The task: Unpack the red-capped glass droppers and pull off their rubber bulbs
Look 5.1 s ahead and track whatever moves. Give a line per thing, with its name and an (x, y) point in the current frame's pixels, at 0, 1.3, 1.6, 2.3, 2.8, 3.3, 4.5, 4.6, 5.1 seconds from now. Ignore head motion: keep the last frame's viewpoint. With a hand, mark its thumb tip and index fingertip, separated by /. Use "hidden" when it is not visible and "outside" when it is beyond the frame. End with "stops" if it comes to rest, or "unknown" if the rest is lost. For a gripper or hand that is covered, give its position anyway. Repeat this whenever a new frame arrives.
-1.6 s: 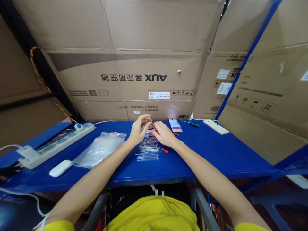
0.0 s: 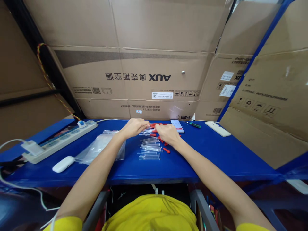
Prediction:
red rubber dropper bulb: hidden (154, 127) (155, 128) (156, 129) (157, 129) (155, 126) (112, 106) (129, 110) hidden
left hand: (149, 126)/(145, 130) (155, 130)/(154, 129) (157, 130)/(158, 132) (161, 140)/(164, 139) (159, 133)/(158, 131) (156, 128)/(158, 126) (114, 105)/(117, 110) (129, 113)/(129, 113) (151, 131)/(153, 129)
right hand: (159, 129)/(158, 129) (153, 135)/(154, 131) (158, 131)/(156, 131) (164, 131)/(165, 132) (162, 128)/(161, 127) (158, 129)/(158, 128) (171, 123)/(169, 122) (165, 128)/(162, 126) (152, 141)/(153, 141)

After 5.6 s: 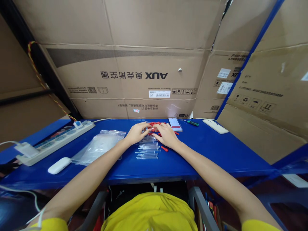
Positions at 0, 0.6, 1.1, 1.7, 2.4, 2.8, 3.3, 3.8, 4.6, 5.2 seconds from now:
left hand: (151, 130)/(153, 129) (151, 134)/(154, 134) (152, 134)/(154, 133) (154, 128)/(151, 126) (151, 132)/(149, 135) (149, 131)/(146, 135) (149, 129)/(143, 133) (148, 128)/(143, 133) (153, 133)/(153, 134) (151, 134)/(156, 133)
right hand: (152, 134)/(153, 131) (161, 130)/(162, 131) (161, 129)/(163, 130) (156, 130)/(153, 129) (155, 134)/(157, 134) (155, 133)/(157, 134) (155, 132)/(157, 134) (155, 132)/(157, 134) (156, 132)/(158, 133) (157, 134)/(156, 134)

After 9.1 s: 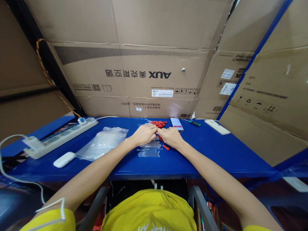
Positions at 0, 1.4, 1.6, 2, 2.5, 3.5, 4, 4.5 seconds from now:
left hand: (155, 134)/(157, 133) (156, 134)/(159, 132) (156, 134)/(158, 132) (155, 133)/(158, 132) (157, 131)/(151, 131) (155, 128)/(150, 131) (155, 127)/(153, 130) (159, 122)/(155, 131)
right hand: (157, 133)/(160, 134) (160, 131)/(162, 133) (159, 131)/(162, 133) (159, 131)/(161, 132) (160, 131)/(163, 131) (157, 129)/(160, 131) (160, 129)/(162, 132) (162, 127)/(162, 130)

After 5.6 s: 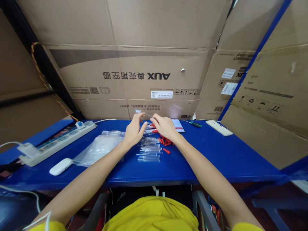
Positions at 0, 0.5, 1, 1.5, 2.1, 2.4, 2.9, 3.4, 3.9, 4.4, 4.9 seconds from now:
red rubber dropper bulb: hidden (152, 124) (152, 125) (152, 125) (153, 126) (153, 126) (152, 126) (153, 126) (153, 126) (153, 124) (203, 100)
left hand: (147, 123)/(146, 115) (151, 128)/(150, 129) (150, 133)/(151, 129) (151, 132)/(152, 131) (153, 130)/(148, 136) (153, 131)/(153, 132) (152, 133)/(152, 131) (153, 133)/(153, 132) (151, 131)/(151, 131) (151, 125)/(151, 130) (140, 123)/(140, 129)
right hand: (152, 119)/(153, 121) (154, 127)/(153, 126) (156, 129)/(155, 129) (157, 130)/(155, 132) (154, 130)/(155, 131) (155, 130)/(155, 130) (155, 132)/(154, 131) (156, 132)/(154, 132) (154, 131)/(155, 131) (154, 122)/(154, 129) (194, 101)/(190, 108)

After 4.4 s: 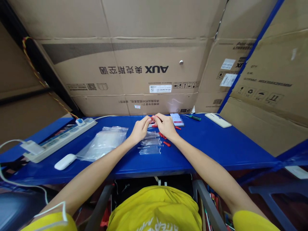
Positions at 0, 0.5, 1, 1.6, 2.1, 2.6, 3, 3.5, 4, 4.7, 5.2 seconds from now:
red rubber dropper bulb: (153, 119) (202, 92) hidden hidden hidden hidden hidden hidden hidden hidden hidden
red rubber dropper bulb: hidden hidden hidden hidden (159, 119) (147, 122) hidden hidden hidden (122, 110) (140, 122)
clear glass dropper tube: hidden hidden hidden hidden (153, 121) (146, 112) (146, 116) (147, 120) (147, 120) (173, 108) (150, 128)
left hand: (151, 120)/(151, 125) (140, 118)/(140, 123) (153, 129)/(154, 129) (150, 130)/(152, 130) (149, 128)/(151, 128) (147, 119)/(149, 122) (147, 122)/(147, 125) (146, 122)/(144, 128) (145, 120)/(142, 127) (119, 108)/(122, 113) (141, 122)/(141, 121)
right hand: (154, 116)/(154, 123) (193, 93)/(189, 101) (163, 124)/(163, 124) (160, 121)/(160, 120) (161, 122)/(158, 119) (146, 125)/(147, 120) (148, 124)/(146, 120) (148, 126)/(151, 127) (151, 123)/(153, 126) (173, 110)/(172, 112) (152, 129)/(152, 129)

